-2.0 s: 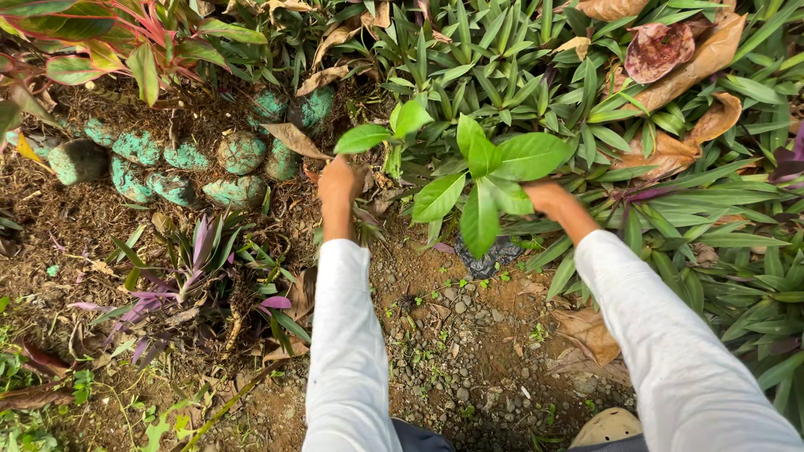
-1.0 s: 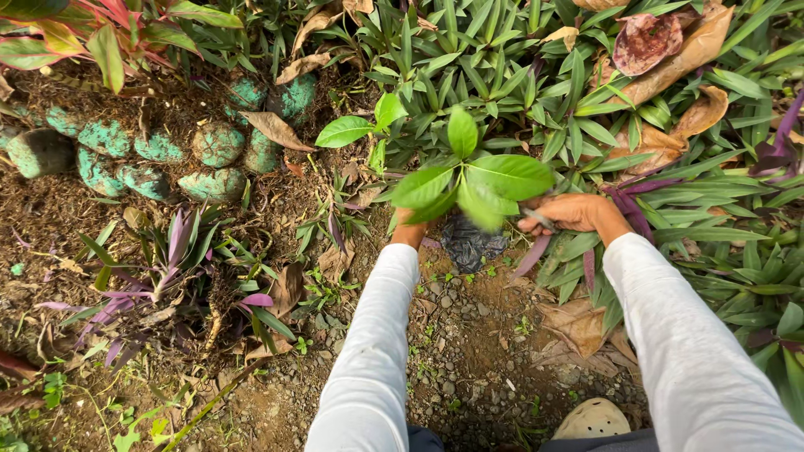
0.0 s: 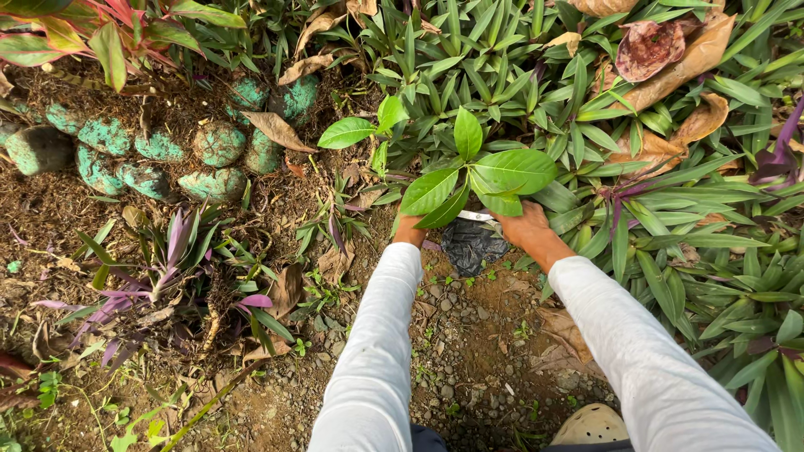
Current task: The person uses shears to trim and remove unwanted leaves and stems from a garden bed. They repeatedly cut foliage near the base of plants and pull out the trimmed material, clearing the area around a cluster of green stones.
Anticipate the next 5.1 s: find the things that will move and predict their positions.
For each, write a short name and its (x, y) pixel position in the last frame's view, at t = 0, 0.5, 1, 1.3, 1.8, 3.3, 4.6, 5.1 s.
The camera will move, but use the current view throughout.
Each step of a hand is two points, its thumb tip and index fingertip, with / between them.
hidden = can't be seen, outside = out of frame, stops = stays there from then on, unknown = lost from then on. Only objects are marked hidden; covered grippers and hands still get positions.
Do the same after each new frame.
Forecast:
metal shears: (485, 218) (478, 219) (528, 204) (535, 183) (514, 184) (495, 212) (444, 203) (453, 207)
large broad-leaved green seedling: (470, 171) (468, 170) (473, 169) (445, 163) (370, 210) (263, 231) stops
small purple-leaved sprig: hidden hidden hidden hidden hidden (426, 197) (408, 194) (385, 192)
left hand: (444, 194)/(450, 186) (444, 195)/(450, 188) (510, 169)/(513, 158) (495, 166)/(499, 154) (426, 186)/(433, 169) (305, 151)/(290, 130) (404, 184)/(400, 183) (367, 188)/(371, 182)
right hand: (507, 228)/(488, 208) (497, 230)/(482, 211) (538, 218)/(532, 196) (529, 205)/(552, 182) (519, 215)/(529, 188) (478, 218)/(489, 215) (421, 187)/(431, 200) (437, 211)/(447, 207)

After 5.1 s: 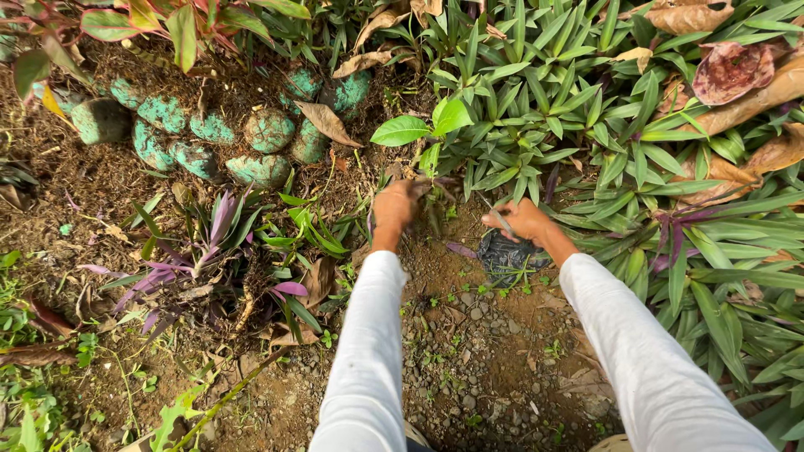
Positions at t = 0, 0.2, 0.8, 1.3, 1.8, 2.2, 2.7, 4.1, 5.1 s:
metal shears: (498, 216) (515, 219) (597, 188) (578, 183) (586, 181) (610, 182) (603, 173) (576, 172) (554, 162)
small purple-leaved sprig: (430, 196) (411, 194) (340, 189) stops
green and purple leafy cutting: hidden hidden (492, 136) (492, 136) (492, 136) (492, 136) (502, 153) (367, 225) (367, 225)
green rosette plant cluster: hidden hidden hidden hidden hidden hidden (542, 120) (542, 120) (522, 116)
left hand: (412, 191)/(416, 185) (339, 167)/(329, 153) (527, 162)/(532, 140) (511, 166)/(513, 160) (508, 174)/(516, 172) (516, 177)/(528, 175) (533, 181)/(544, 179) (544, 163)/(538, 129) (517, 164)/(516, 157)
right hand: (483, 219)/(491, 216) (511, 234)/(520, 221) (589, 220)/(618, 194) (585, 218)/(597, 183) (590, 210)/(602, 177) (609, 214)/(629, 193) (622, 195)/(622, 194) (586, 202)/(595, 177) (569, 188)/(574, 161)

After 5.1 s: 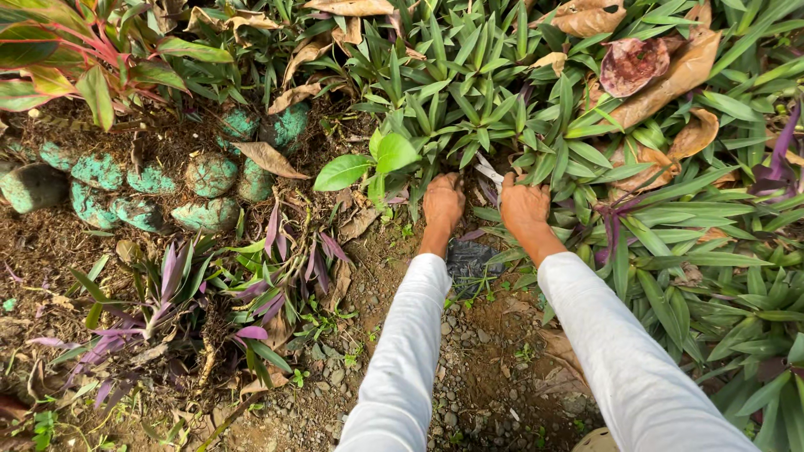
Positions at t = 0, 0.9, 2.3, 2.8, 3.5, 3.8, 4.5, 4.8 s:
metal shears: (495, 177) (478, 184) (469, 205) (446, 193) (453, 202) (458, 203) (452, 201) (459, 209)
small broad-leaved green seedling: (372, 163) (372, 163) (372, 163) (356, 192) (312, 219) (340, 184) (293, 205) (309, 184)
green rosette plant cluster: (459, 136) (384, 146) (272, 260) stops
left hand: (459, 182)/(458, 175) (404, 184)/(404, 180) (411, 198)/(410, 192) (425, 197)/(421, 192) (367, 188)/(370, 196) (403, 185)/(410, 168) (342, 202)/(336, 201) (382, 200)/(381, 192)
right hand: (512, 201)/(514, 174) (488, 216)/(499, 186) (492, 227)/(483, 200) (473, 210)/(471, 194) (467, 218)/(470, 206) (469, 229)/(475, 205) (465, 225)/(469, 203) (472, 231)/(472, 209)

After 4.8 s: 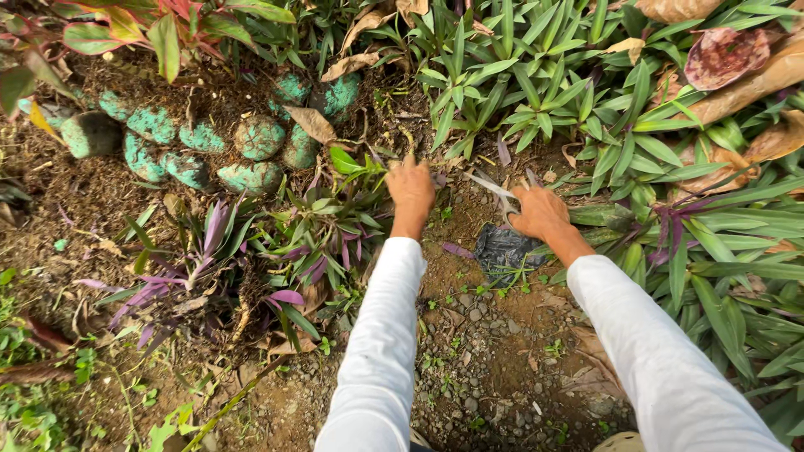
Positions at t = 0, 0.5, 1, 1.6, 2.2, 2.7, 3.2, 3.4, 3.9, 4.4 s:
metal shears: (501, 193) (505, 199) (496, 190) (535, 173) (496, 161) (484, 175) (463, 182) (446, 177) (452, 202) (425, 215)
green rosette plant cluster: (320, 223) (320, 223) (320, 223) (320, 223) (320, 223) (320, 223) (320, 223) (320, 223) (320, 223) (275, 243)
rosette plant with long woody stem: hidden hidden hidden hidden hidden (397, 88) (388, 106) (379, 115) (386, 118) (386, 118)
left hand: (422, 178)/(421, 170) (451, 158)/(450, 152) (420, 153)/(422, 145) (459, 154)/(463, 152) (324, 155)/(318, 150) (422, 149)/(400, 139) (396, 160)/(393, 164) (363, 177)/(365, 191) (401, 188)/(384, 163) (317, 174)/(318, 172)
right hand: (513, 216)/(514, 194) (514, 224)/(516, 199) (496, 212)/(500, 191) (519, 155)/(517, 162) (491, 168)/(501, 158) (480, 194)/(486, 177) (460, 199)/(468, 184) (441, 193)/(447, 183) (449, 221)/(456, 203) (434, 237)/(435, 215)

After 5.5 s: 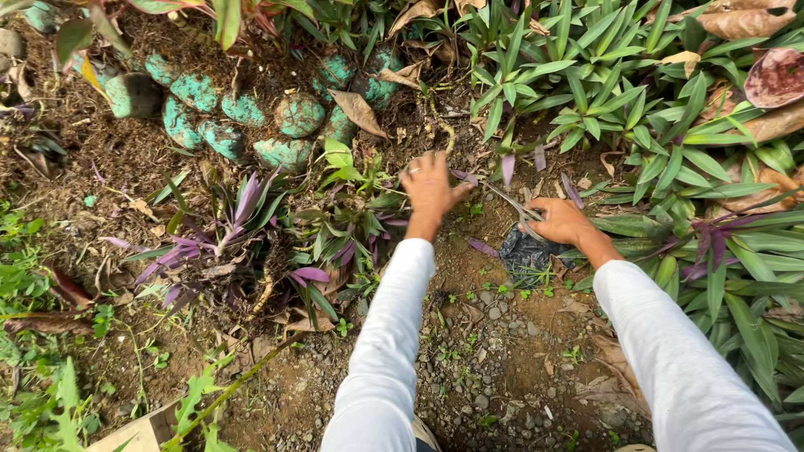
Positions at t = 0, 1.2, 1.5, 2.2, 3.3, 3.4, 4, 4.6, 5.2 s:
metal shears: (518, 208) (523, 195) (507, 183) (519, 207) (499, 183) (502, 176) (488, 189) (437, 196) (463, 191)
pointed dry brown leaf: (358, 112) (358, 112) (358, 112) (358, 112) (358, 112) (358, 112) (329, 129) (355, 185) (265, 198)
rosette plant with long woody stem: (440, 116) (438, 106) (459, 130) (444, 114) (272, 139) (284, 127) (284, 123) (346, 147) (341, 158)
left hand: (471, 189)/(440, 153) (443, 163)/(441, 154) (451, 222)/(458, 213) (478, 203)/(464, 153) (344, 153)/(296, 145) (377, 146)/(348, 119) (406, 171)/(375, 129) (404, 218)/(395, 203) (406, 234)/(431, 214)
right hand: (522, 227)/(525, 210) (527, 217)/(531, 198) (498, 194)/(504, 186) (515, 227)/(524, 207) (500, 203)/(506, 185) (499, 197)/(507, 184) (488, 207)/(494, 192) (441, 211)/(442, 201) (470, 211)/(473, 195)

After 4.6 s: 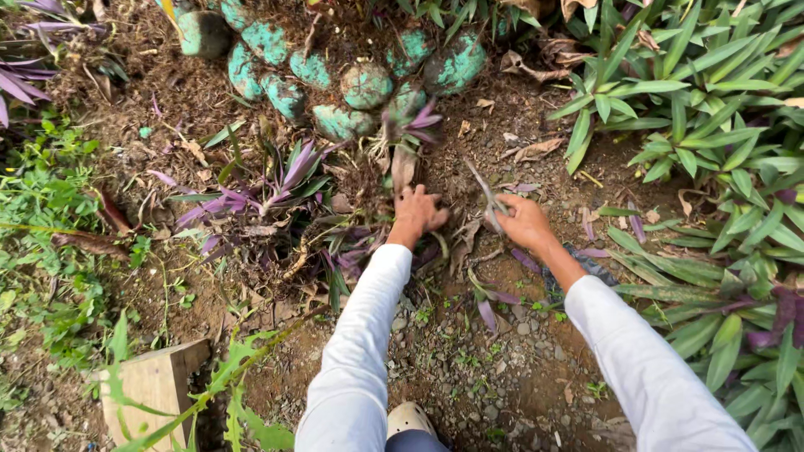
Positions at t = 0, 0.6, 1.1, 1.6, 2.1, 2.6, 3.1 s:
metal shears: (490, 197) (519, 197) (466, 216) (486, 210) (496, 210) stops
pointed dry brown leaf: (403, 168) (310, 164) stops
large purple plant clump with roots: (264, 207) (264, 207) (257, 224) (220, 249) stops
green rosette plant cluster: (352, 236) (352, 236) (313, 237) (295, 248) (317, 248) stops
rosette plant with long woody stem: (404, 128) (396, 138) (334, 156) (285, 146) (292, 136) stops
left hand: (448, 212)/(440, 194) (447, 229)/(477, 214) (363, 205)/(364, 177) (353, 173)/(351, 151) (377, 130)/(359, 142) (394, 154)/(392, 155) (425, 202)/(409, 176)
right hand: (492, 214)/(493, 203) (522, 220)/(528, 203) (475, 236)/(473, 215) (489, 230)/(496, 208) (502, 232)/(505, 209) (500, 234)/(500, 215) (496, 234)/(499, 215)

